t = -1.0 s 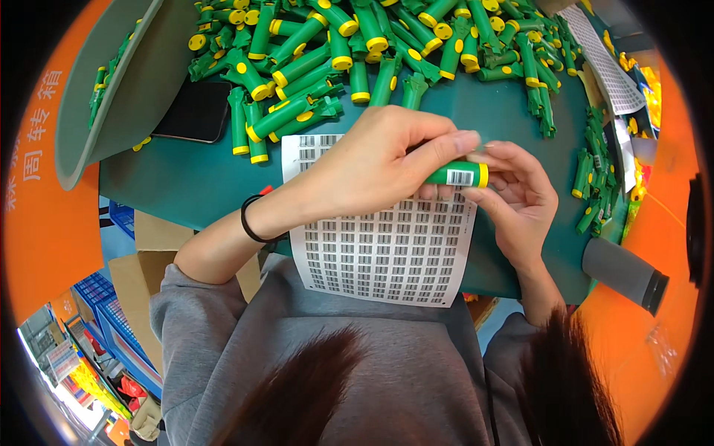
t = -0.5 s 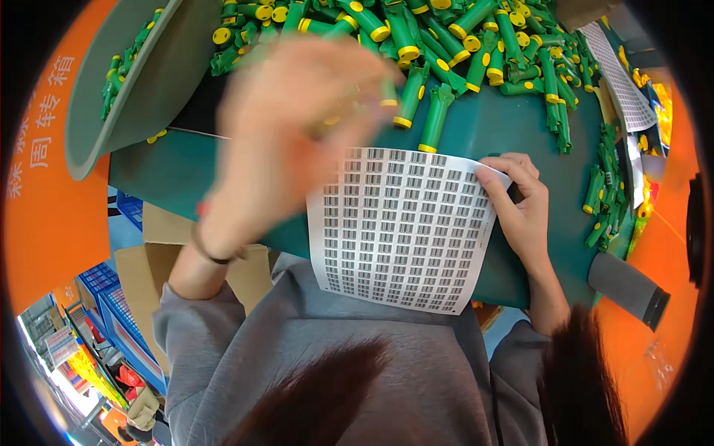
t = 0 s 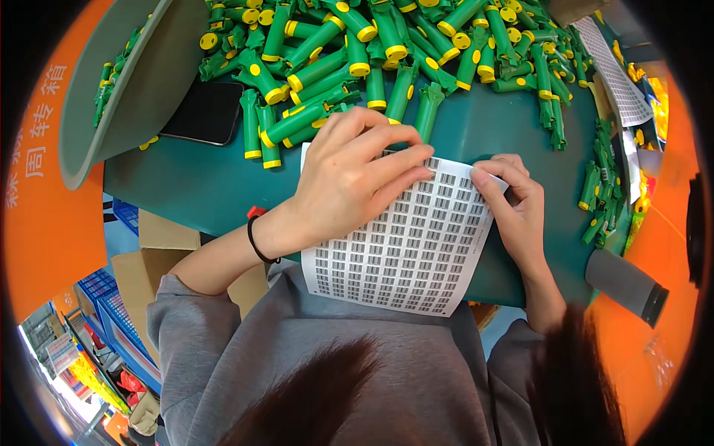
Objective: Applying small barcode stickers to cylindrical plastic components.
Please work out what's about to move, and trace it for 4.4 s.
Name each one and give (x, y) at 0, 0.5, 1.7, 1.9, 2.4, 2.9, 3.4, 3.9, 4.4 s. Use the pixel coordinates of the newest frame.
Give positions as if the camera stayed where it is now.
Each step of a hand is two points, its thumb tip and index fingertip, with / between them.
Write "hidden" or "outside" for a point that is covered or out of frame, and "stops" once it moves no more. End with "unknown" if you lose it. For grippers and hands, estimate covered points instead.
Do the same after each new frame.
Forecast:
white barcode sticker sheet: (393, 234) (391, 235) (399, 241) (399, 241) (399, 241) (387, 234) (390, 237) (405, 234) (413, 236)
green plastic tube with yellow cap: (427, 114) (427, 114) (472, 182) (471, 181) (465, 183) (444, 108) hidden hidden hidden
left hand: (410, 174)/(420, 155) (415, 189)/(424, 181) (470, 183)/(469, 169) (467, 184)/(465, 169) (472, 180)/(468, 159) (382, 75)/(371, 98) (398, 174)/(409, 152) (412, 185)/(419, 172) (405, 171)/(411, 163)
right hand: (473, 179)/(471, 172) (454, 138)/(464, 134) (475, 203)/(484, 161) (474, 203)/(483, 161) (474, 207)/(480, 164) (469, 182)/(479, 148) (469, 177)/(468, 172) (489, 158)/(488, 152) (561, 122)/(558, 113)

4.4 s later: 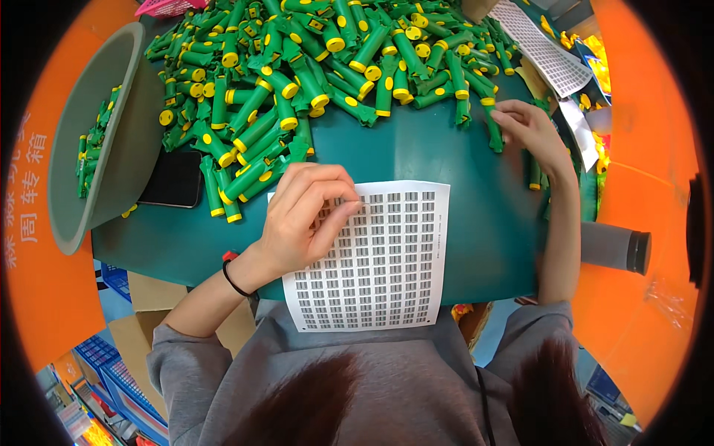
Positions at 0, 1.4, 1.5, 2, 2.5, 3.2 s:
green plastic tube with yellow cap: (493, 127) (406, 201) (397, 196) hidden hidden hidden
left hand: (348, 202)/(349, 194) (420, 201)/(403, 205) (417, 194)/(401, 204) (289, 182)/(290, 162) (345, 214)/(348, 192) (343, 215)/(344, 207)
right hand: (493, 118)/(491, 110) (420, 218)/(424, 175) (412, 219)/(414, 170) (405, 193)/(403, 188) (415, 194)/(413, 190) (448, 105)/(463, 91)

